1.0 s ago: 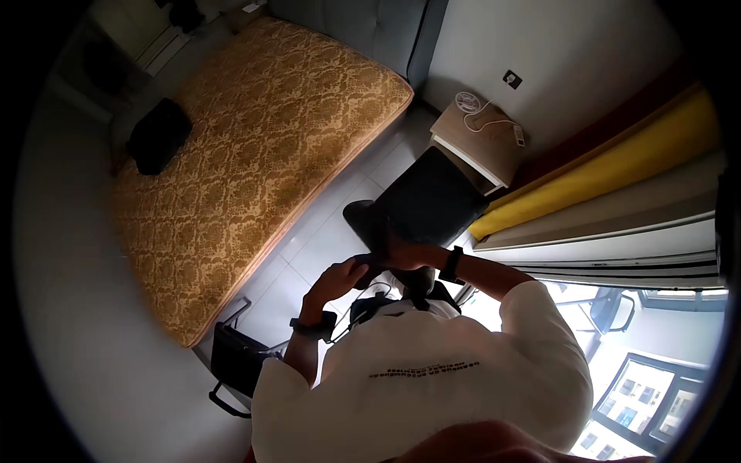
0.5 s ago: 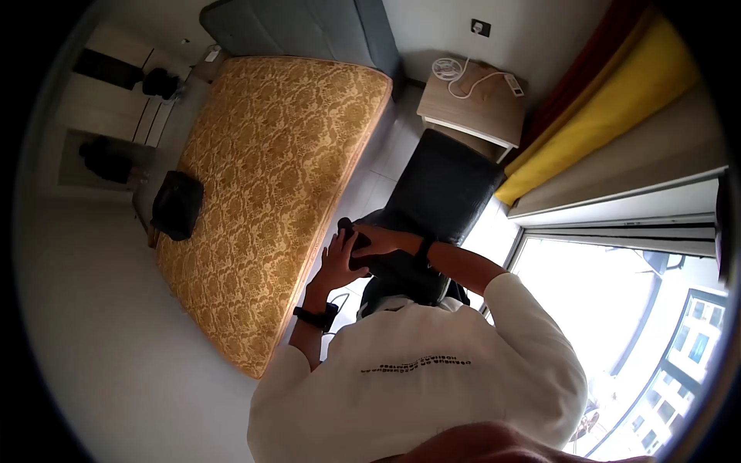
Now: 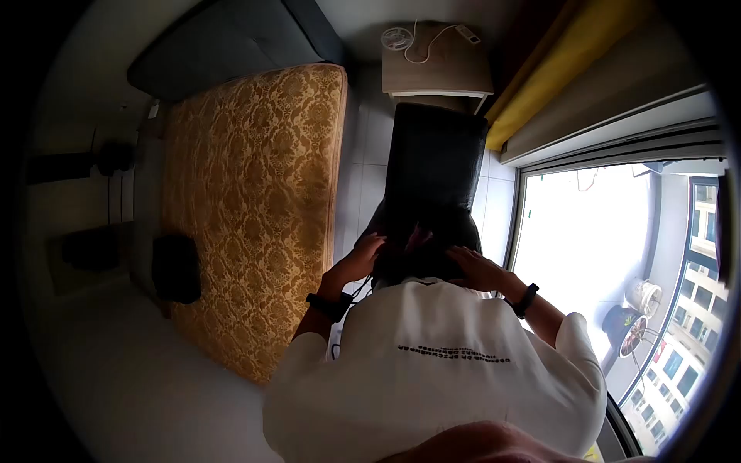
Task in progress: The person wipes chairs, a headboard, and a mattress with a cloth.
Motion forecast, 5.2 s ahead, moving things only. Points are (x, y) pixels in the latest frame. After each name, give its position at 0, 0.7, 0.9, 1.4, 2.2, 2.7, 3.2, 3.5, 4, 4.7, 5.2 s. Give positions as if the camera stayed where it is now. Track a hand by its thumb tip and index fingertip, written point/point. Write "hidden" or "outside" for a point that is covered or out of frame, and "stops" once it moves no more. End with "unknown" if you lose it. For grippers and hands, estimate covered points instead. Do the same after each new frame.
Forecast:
purple cloth: (394, 245) (388, 205) (380, 211) (376, 229) (388, 208) (373, 255) (463, 296) (495, 276) (515, 264) (477, 260) (464, 273)
left hand: (379, 254)/(385, 237) (385, 203)/(394, 204) (386, 201)/(390, 212) (384, 220)/(387, 225) (396, 202)/(399, 213) (379, 248)/(380, 242) (458, 306)/(461, 292) (424, 257)/(421, 256) (421, 243)/(407, 247) (418, 257)/(408, 258) (406, 288)/(401, 290)
right hand: (449, 280)/(449, 250) (429, 282)/(443, 247) (433, 281)/(446, 249) (431, 279)/(444, 246) (435, 278)/(446, 246) (441, 272)/(447, 250) (459, 305)/(450, 277) (511, 281)/(503, 268) (521, 273)/(514, 259) (477, 264)/(482, 258) (462, 273)/(464, 277)

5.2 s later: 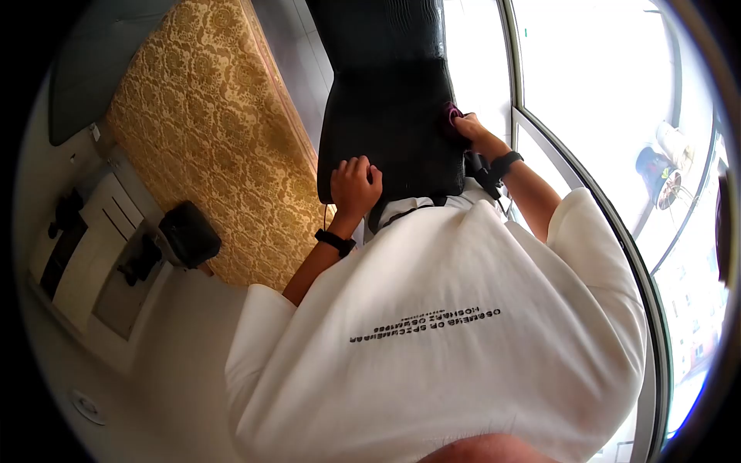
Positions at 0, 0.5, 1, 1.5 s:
purple cloth: (454, 119) (458, 106) (453, 80) (431, 148)
left hand: (372, 165)/(366, 170) (364, 161)/(361, 170) (366, 175)/(365, 183) (369, 179)/(367, 186)
right hand: (450, 121)/(456, 123) (456, 101)/(461, 98) (452, 77)/(451, 71) (440, 152)/(429, 136)

